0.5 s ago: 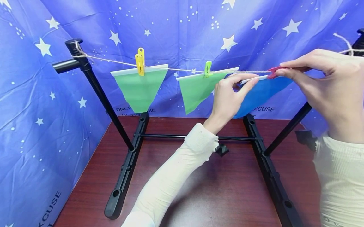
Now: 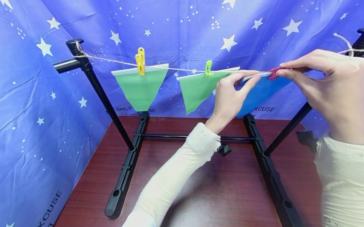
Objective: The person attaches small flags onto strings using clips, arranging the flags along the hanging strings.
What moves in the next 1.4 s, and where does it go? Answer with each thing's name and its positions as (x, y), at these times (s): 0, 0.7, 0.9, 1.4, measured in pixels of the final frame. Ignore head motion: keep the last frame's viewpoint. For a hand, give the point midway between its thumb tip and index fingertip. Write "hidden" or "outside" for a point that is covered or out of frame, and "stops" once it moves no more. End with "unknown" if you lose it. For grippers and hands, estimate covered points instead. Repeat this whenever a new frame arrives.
red clothespin: (276, 73) (278, 71) (279, 67) (279, 64)
left hand: (265, 73) (266, 75) (266, 75) (256, 81)
right hand: (286, 64) (284, 68) (285, 65) (293, 61)

